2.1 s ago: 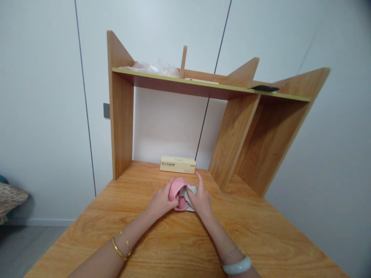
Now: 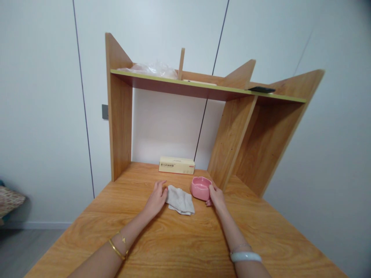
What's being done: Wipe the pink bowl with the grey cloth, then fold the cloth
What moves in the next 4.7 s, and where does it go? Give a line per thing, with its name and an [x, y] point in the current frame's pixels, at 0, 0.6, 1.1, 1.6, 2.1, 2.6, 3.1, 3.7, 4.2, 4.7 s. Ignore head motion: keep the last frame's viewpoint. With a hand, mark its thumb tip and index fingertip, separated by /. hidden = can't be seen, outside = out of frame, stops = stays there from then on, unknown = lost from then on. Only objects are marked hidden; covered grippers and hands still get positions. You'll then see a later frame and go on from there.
grey cloth: [180, 201] [180, 200] [186, 201] [189, 206] [188, 198] [188, 200] [179, 205] [176, 205] [177, 205] [178, 207]
left hand: [166, 190]/[167, 182] [168, 194]/[168, 186] [172, 194]/[174, 194] [173, 205]/[176, 206] [173, 192]/[175, 191] [168, 205]/[172, 203] [172, 194]/[175, 195] [167, 196]/[170, 192] [167, 203]/[166, 197] [167, 201]/[167, 198]
right hand: [208, 186]/[205, 188] [194, 190]/[188, 183] [196, 195]/[192, 197] [194, 197]/[193, 200] [194, 187]/[192, 188] [193, 187]/[193, 190] [186, 195]/[188, 199] [187, 199]/[187, 201] [183, 201]/[183, 196] [188, 206]/[189, 199]

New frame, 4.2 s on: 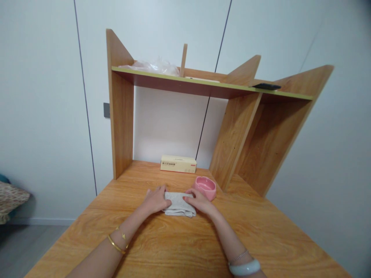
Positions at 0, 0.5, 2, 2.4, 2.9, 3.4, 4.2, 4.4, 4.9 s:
grey cloth: [179, 204] [182, 205] [213, 210] stops
right hand: [185, 199]/[185, 195] [190, 205]/[191, 197] [174, 208]/[167, 193] [174, 209]/[167, 193] [174, 210]/[168, 192] [173, 209]/[168, 193] stops

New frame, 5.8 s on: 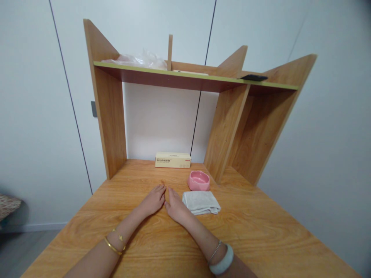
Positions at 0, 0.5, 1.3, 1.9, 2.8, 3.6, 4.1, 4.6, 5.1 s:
pink faceted bowl: [199, 181] [199, 181] [189, 180] [150, 180] [147, 178] stops
grey cloth: [201, 202] [201, 202] [201, 202] [201, 202] [199, 199] [138, 203] stops
left hand: [163, 197]/[166, 189] [163, 197]/[168, 188] [173, 214]/[175, 220] [172, 214]/[177, 221] [187, 244]/[196, 255] unknown
right hand: [166, 203]/[166, 188] [174, 187]/[169, 176] [197, 179]/[197, 180] [156, 178]/[155, 178] [185, 198]/[181, 197] [148, 172]/[151, 169] [155, 177]/[153, 181] [182, 192]/[179, 180] [184, 193]/[178, 182]

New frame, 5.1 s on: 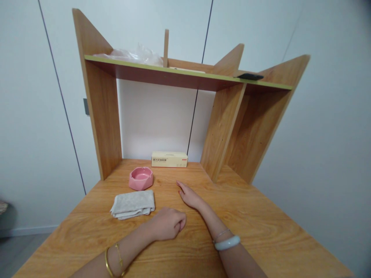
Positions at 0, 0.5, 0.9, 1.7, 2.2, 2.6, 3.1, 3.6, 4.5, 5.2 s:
grey cloth: [133, 204] [133, 204] [133, 204] [133, 204] [133, 204] [133, 204] [133, 204] [133, 204] [135, 204] [177, 186]
left hand: [176, 226]/[182, 233] [175, 221]/[181, 229] [175, 221]/[181, 228] [175, 222]/[180, 228] [175, 222]/[180, 228] [175, 221]/[180, 228] [175, 221]/[181, 228] [175, 221]/[180, 229] [133, 168]/[134, 164] [138, 175]/[135, 176]
right hand: [180, 193]/[175, 182] [180, 193]/[175, 182] [178, 194]/[175, 182] [178, 194]/[173, 183] [178, 194]/[174, 182] [178, 194]/[174, 183] [177, 194]/[174, 184] [177, 194]/[173, 186] [149, 212]/[150, 201] [180, 190]/[179, 183]

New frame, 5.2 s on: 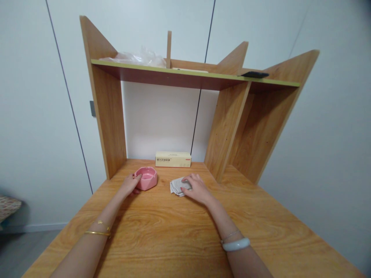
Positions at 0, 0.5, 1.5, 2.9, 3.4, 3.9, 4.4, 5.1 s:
pink faceted bowl: [146, 178] [152, 174] [173, 189] [173, 189] [174, 191] [174, 191] [175, 193] [172, 186]
grey cloth: [181, 186] [185, 181] [180, 186] [177, 180] [180, 182] stops
left hand: [143, 175]/[140, 176] [147, 173]/[147, 171] [173, 187]/[169, 174] [170, 188]/[171, 175] [170, 190]/[174, 176] [170, 190]/[173, 176] [171, 193]/[176, 177] [170, 193]/[168, 174]
right hand: [184, 190]/[183, 183] [194, 173]/[193, 178] [178, 187]/[185, 173] [179, 180]/[183, 162] [179, 182]/[183, 174] [181, 184]/[182, 178] [179, 184]/[183, 176] [181, 182]/[185, 177]

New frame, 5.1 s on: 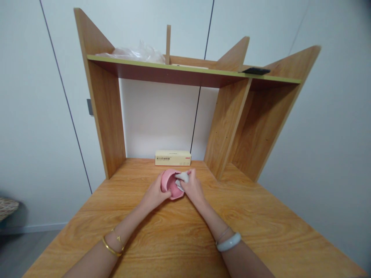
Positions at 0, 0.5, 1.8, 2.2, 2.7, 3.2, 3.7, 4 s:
left hand: [170, 192]/[169, 172] [171, 192]/[170, 174] [171, 195]/[171, 174] [173, 191]/[162, 171] [174, 196]/[168, 173] [173, 196]/[171, 173] [173, 199]/[172, 174] [174, 190]/[166, 168]

